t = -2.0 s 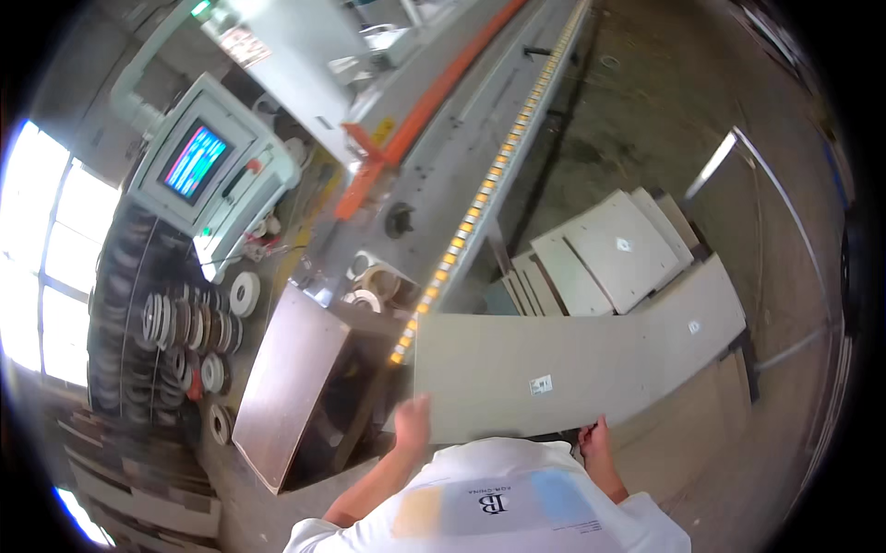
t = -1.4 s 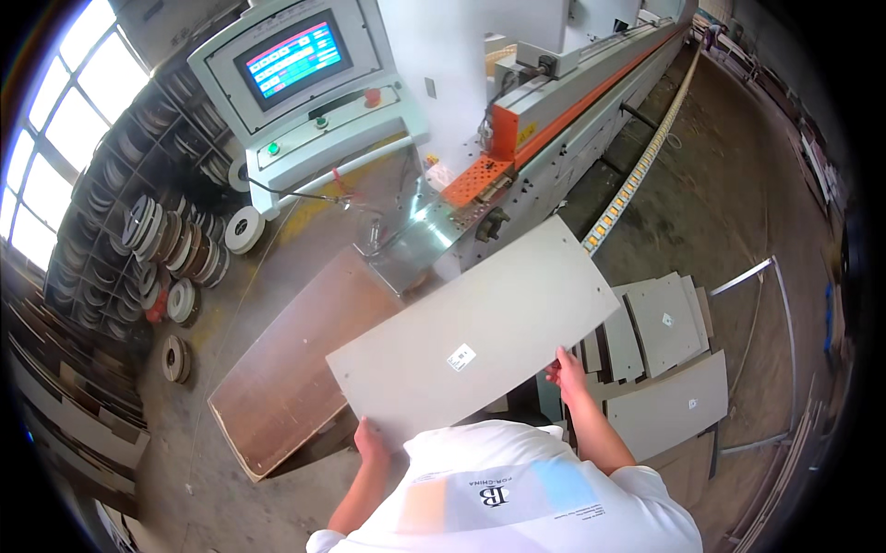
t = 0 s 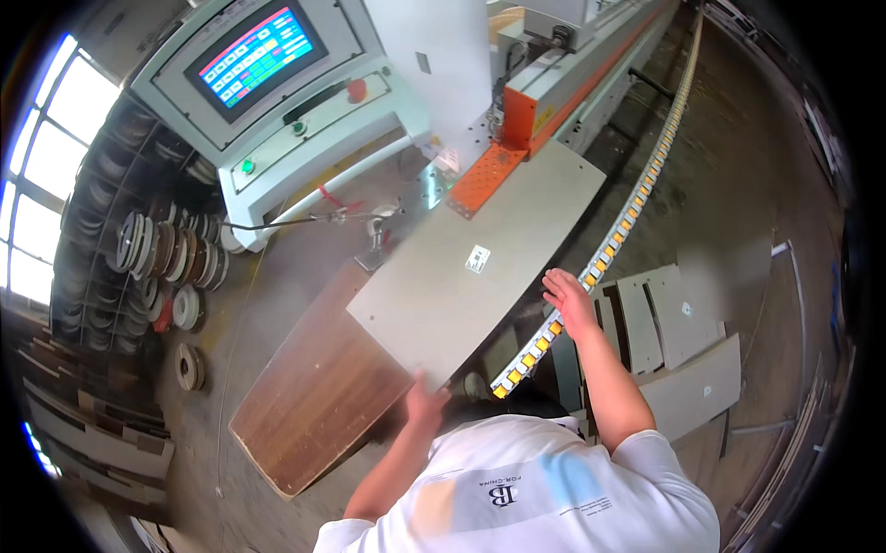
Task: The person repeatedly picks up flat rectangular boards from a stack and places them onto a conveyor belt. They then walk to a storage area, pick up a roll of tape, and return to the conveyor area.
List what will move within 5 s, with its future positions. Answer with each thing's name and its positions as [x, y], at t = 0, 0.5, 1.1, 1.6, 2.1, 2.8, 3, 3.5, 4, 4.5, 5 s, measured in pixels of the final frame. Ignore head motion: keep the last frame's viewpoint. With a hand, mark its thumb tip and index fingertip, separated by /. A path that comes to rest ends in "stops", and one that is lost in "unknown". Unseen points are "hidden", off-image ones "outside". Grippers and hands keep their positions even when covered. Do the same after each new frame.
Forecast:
long grey board with label: [478, 259] [633, 76] stops
long grey board with label: [688, 397] [688, 397] [676, 380] [682, 388] [667, 415] [607, 399] [581, 382] [465, 340] [427, 317] [428, 292] [441, 270]
left hand: [423, 370]/[431, 372] [458, 358]/[467, 366] [473, 442]/[467, 446] [501, 431]/[495, 436] [573, 425]/[567, 427] [501, 406]/[501, 419] [451, 417]/[463, 417] [389, 440]/[392, 438] [368, 423]/[382, 429] [372, 416]/[381, 419] [390, 397]/[396, 402]
right hand: [560, 276]/[553, 271] [583, 433]/[574, 436] [606, 435]/[600, 439] [618, 440]/[608, 436] [591, 445]/[579, 439] [616, 432]/[607, 432] [622, 414]/[612, 413] [546, 343]/[542, 355] [510, 317]/[506, 317] [508, 311]/[496, 301] [529, 285]/[514, 275]

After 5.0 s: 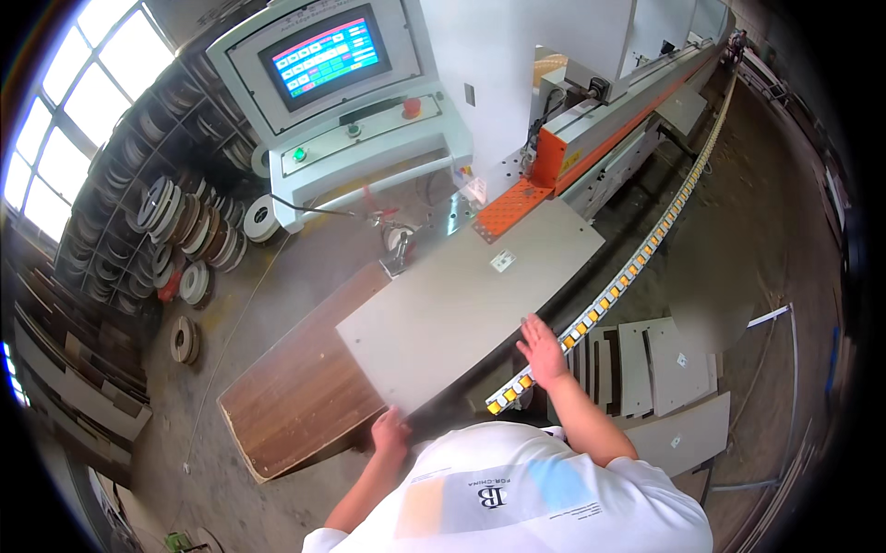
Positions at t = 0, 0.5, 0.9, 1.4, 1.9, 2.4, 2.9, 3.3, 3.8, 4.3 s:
long grey board with label: [468, 297] [503, 271] [663, 150] stops
long grey board with label: [676, 440] [676, 440] [676, 440] [676, 440] [653, 440] [641, 448] [600, 428] [539, 371] [452, 328] [450, 309]
left hand: [393, 408]/[398, 414] [441, 378]/[448, 377] [444, 426]/[443, 429] [455, 457]/[451, 459] [473, 464]/[467, 465] [586, 486]/[582, 483] [540, 442]/[548, 427] [419, 444]/[404, 414] [389, 454]/[367, 421] [393, 431]/[370, 405]
right hand: [543, 326]/[531, 316] [568, 364]/[556, 356] [579, 469]/[568, 469] [589, 495]/[589, 497] [600, 493]/[590, 492] [561, 501]/[551, 498] [642, 481]/[637, 470] [606, 417]/[601, 407] [529, 344]/[523, 344] [496, 352]/[516, 329]

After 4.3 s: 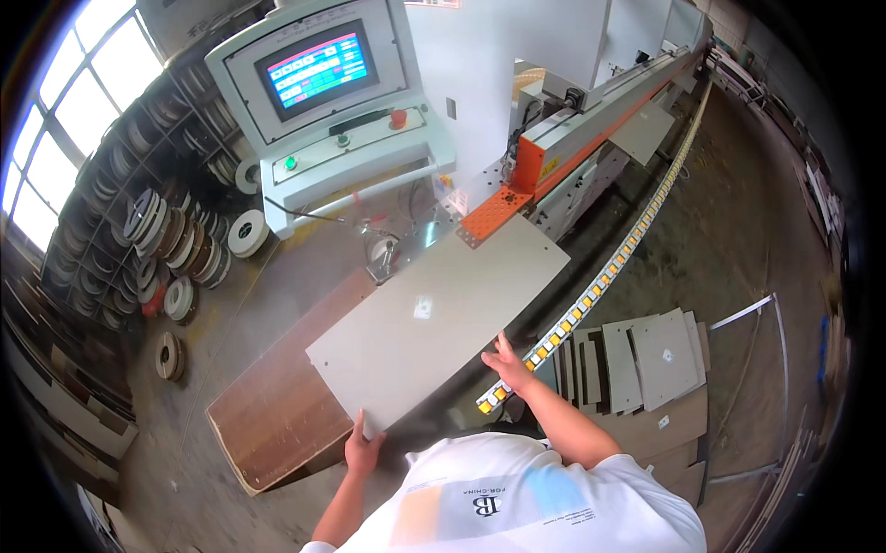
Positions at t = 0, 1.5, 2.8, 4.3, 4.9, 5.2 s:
long grey board with label: [436, 315] [492, 270] [641, 133] stops
squarish grey board with label: [664, 358] [664, 358] [666, 356] [576, 322] [482, 282] [487, 265]
left hand: [384, 437]/[360, 412] [448, 390]/[424, 364] [492, 375]/[487, 360] [505, 372]/[504, 367] [464, 355]/[444, 344] [447, 323]/[451, 329]
right hand: [484, 354]/[501, 332] [539, 335]/[534, 329] [644, 405]/[642, 413] [606, 397]/[609, 386] [576, 388]/[576, 385] [570, 410]/[568, 406]

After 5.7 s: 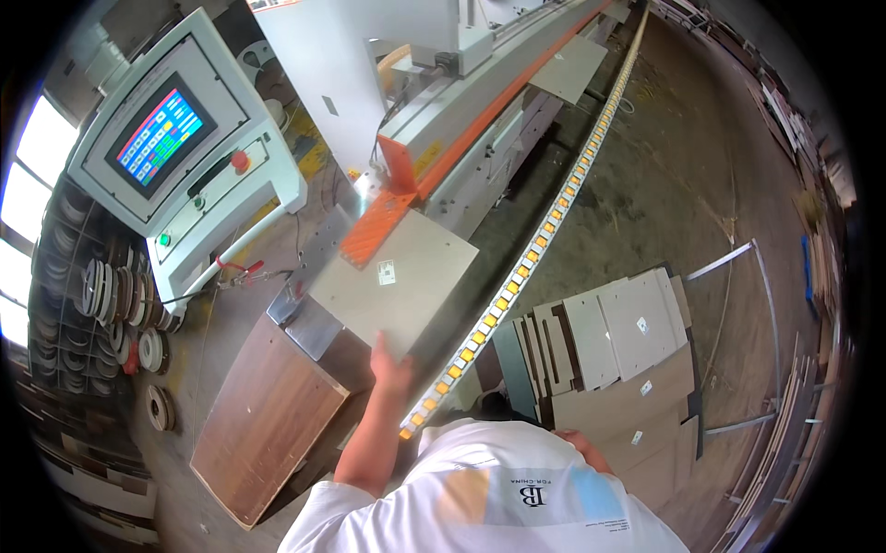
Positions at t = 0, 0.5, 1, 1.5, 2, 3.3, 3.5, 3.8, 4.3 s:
squarish grey board with label: [395, 279] [449, 267] [486, 228] [547, 110] stops
squarish grey board with label: [640, 326] [640, 326] [640, 326] [637, 320] [633, 360] [499, 357] [495, 371] [484, 382] [405, 330]
left hand: [378, 331]/[385, 332] [367, 326]/[376, 325] [393, 283]/[400, 284] [477, 335]/[458, 316] [480, 335]/[463, 317] [441, 397]/[443, 385] [446, 407]/[447, 396] [444, 418]/[443, 408] [385, 384]/[386, 380]
right hand: [553, 433]/[548, 436] [553, 428]/[551, 435] [583, 402]/[579, 410] [612, 372]/[615, 378] [605, 409]/[601, 412] [579, 364]/[601, 343] [508, 338]/[514, 300] [492, 328]/[495, 307] [570, 385]/[574, 378]

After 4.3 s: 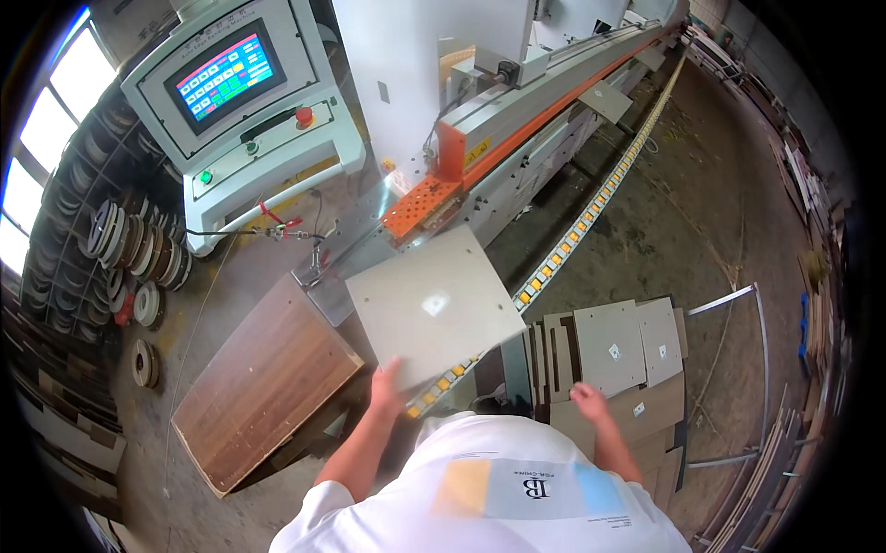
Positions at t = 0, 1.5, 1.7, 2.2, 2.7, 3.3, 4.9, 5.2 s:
squarish grey board with label: [435, 304] [506, 201] stops
squarish grey board with label: [611, 348] [611, 348] [615, 344] [613, 358] [632, 370] [614, 366] [484, 324] [425, 286]
left hand: [401, 359]/[401, 357] [495, 321]/[481, 310] [498, 326]/[485, 311] [496, 328]/[482, 313] [507, 325]/[506, 301] [539, 276]/[550, 263] [425, 372]/[431, 372] [403, 359]/[400, 351]
right hand: [572, 392]/[576, 387] [568, 409]/[565, 417] [579, 394]/[575, 404] [571, 414]/[573, 423] [601, 414]/[600, 414] [603, 445]/[609, 428] [553, 376]/[545, 369] [545, 385]/[538, 384]

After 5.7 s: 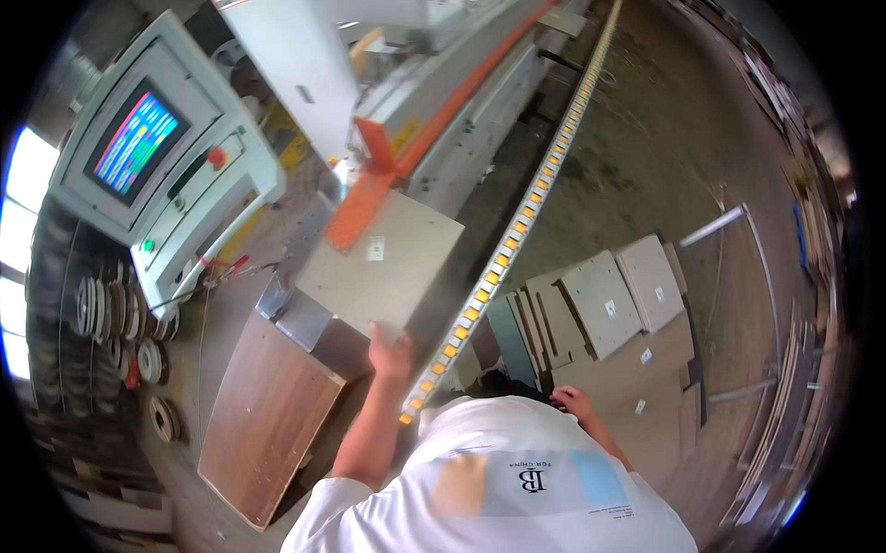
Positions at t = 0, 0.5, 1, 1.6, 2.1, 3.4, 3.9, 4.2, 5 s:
squarish grey board with label: [381, 261] [511, 204] [525, 42] [525, 42] [525, 42] [525, 42] [525, 42] [525, 42] hidden
small grey board with label: [602, 303] [602, 303] [602, 303] [608, 299] [654, 309] [446, 303] [372, 287] [381, 277] [433, 199]
left hand: [393, 329]/[382, 323] [399, 271]/[409, 272] [461, 313]/[446, 306] [456, 316]/[441, 311] [469, 311]/[453, 297] [408, 338]/[422, 347] [370, 324]/[377, 324] [378, 311]/[384, 307] [440, 257]/[441, 262]
right hand: [555, 393]/[552, 394] [560, 392]/[557, 395] [586, 364]/[591, 370] [594, 360]/[594, 368] [656, 348]/[655, 350] [566, 322]/[558, 321] [560, 371]/[560, 378] [567, 380]/[566, 384] [563, 380]/[560, 389]

